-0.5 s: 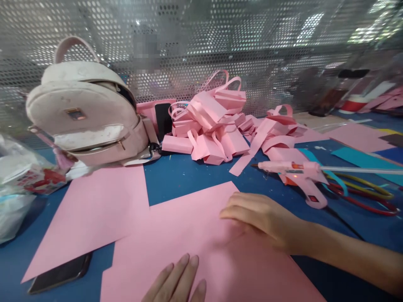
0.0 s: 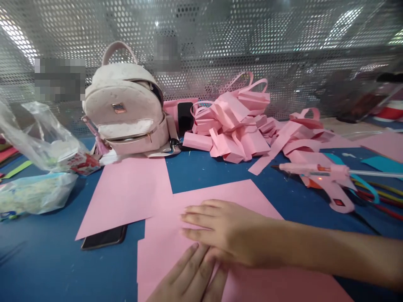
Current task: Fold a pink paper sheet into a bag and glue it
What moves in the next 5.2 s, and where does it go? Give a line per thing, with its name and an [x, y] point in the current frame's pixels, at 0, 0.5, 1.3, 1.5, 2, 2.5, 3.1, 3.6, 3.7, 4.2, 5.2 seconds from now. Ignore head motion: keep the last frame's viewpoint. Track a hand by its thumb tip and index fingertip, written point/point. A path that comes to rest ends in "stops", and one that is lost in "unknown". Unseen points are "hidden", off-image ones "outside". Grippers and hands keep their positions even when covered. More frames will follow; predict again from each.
pink paper sheet: [205, 226] [203, 225] [206, 221] [207, 221] [204, 223] [206, 223] [207, 221] [214, 224] [215, 226] [221, 231] [220, 256]
left hand: [208, 291]/[223, 267] [207, 297]/[221, 271] outside/[227, 265] outside/[226, 265] [212, 297]/[226, 265] [210, 301]/[226, 265] outside/[228, 267] [168, 253]/[164, 238] [167, 258]/[165, 244] [187, 230]/[191, 237] outside/[207, 269]
right hand: [201, 256]/[181, 234] [141, 275]/[135, 245] [269, 219]/[251, 199] [272, 218]/[261, 193] [218, 262]/[195, 225] [146, 275]/[134, 245] [277, 223]/[257, 199] [263, 232]/[261, 212] [267, 236]/[266, 219] [265, 220]/[264, 230] outside/[232, 230]

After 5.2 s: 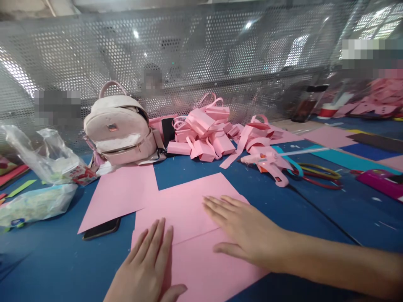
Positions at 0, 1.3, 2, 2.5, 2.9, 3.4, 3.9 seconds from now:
pink paper sheet: [189, 221] [189, 214] [191, 209] [194, 214] [194, 217] [195, 215] [196, 213]
left hand: [185, 280]/[177, 226] [156, 197]/[176, 187] [172, 214]/[185, 200] [182, 249]/[190, 218] [176, 243]/[185, 222] [164, 236]/[182, 225] [164, 216]/[171, 217]
right hand: [210, 251]/[201, 206] [232, 252]/[204, 216] [229, 243]/[204, 218] [223, 244]/[202, 218] [222, 235]/[201, 226] [224, 255]/[209, 231] [228, 197]/[231, 207]

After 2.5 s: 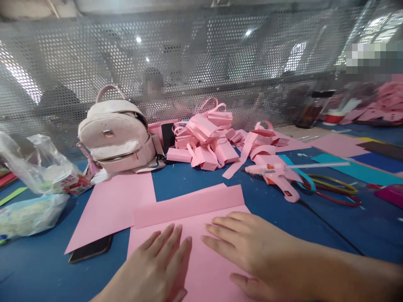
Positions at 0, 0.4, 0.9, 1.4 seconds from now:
left hand: [180, 279]/[189, 240] [173, 269]/[184, 243] [159, 263]/[181, 247] [160, 240]/[169, 239]
right hand: [228, 277]/[203, 241] [228, 270]/[203, 254] [231, 300]/[212, 260] [233, 217]/[237, 229]

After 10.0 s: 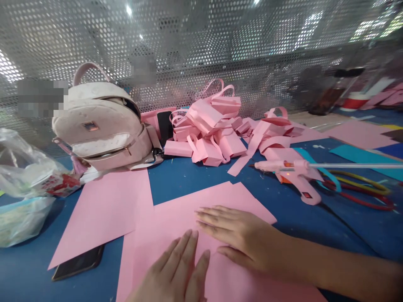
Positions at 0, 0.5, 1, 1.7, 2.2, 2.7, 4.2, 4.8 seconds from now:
pink paper sheet: [200, 235] [192, 244] [194, 244] [201, 237] [199, 230] [196, 231] [196, 267] [219, 268]
right hand: [216, 254]/[196, 227] [216, 248]/[194, 225] [217, 252]/[195, 228] [228, 245]/[209, 247] [220, 245]/[202, 224] [220, 241]/[204, 219] [231, 250]/[221, 247] [225, 264]/[206, 232]

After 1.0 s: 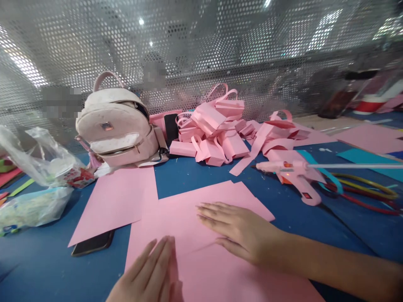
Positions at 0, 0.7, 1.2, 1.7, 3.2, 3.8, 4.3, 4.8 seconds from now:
pink paper sheet: [194, 232] [200, 226] [199, 222] [197, 222] [195, 251] [215, 253] [208, 223] [206, 212]
right hand: [215, 241]/[196, 219] [224, 234]/[207, 235] [218, 236]/[202, 216] [219, 232]/[204, 212] [227, 237]/[218, 236] [222, 250]/[205, 223] [225, 242]/[207, 218] [224, 232]/[208, 213]

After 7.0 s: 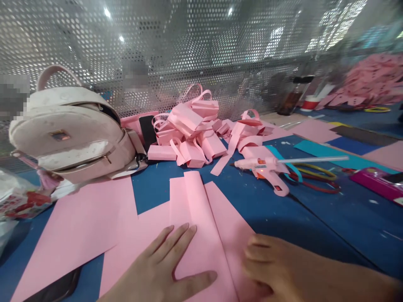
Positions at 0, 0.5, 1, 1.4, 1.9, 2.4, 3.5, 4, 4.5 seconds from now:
pink paper sheet: [201, 239] [200, 235] [200, 237] [201, 238] [198, 250] [196, 261] [150, 261] [163, 253] [171, 230]
left hand: [190, 276]/[222, 272] [191, 277]/[220, 269] [192, 283]/[217, 269] [193, 292]/[218, 272] outside/[212, 280] [160, 287]/[193, 281] [134, 262]/[149, 217] [140, 240]/[144, 243] [169, 225]/[163, 235]
right hand: outside [227, 220]/[210, 214] [214, 193]/[206, 187] [207, 190]/[203, 176] [183, 183]/[182, 182] [182, 206]/[171, 196] [176, 215]/[174, 216] [205, 221]/[201, 217] [195, 218]/[193, 221]

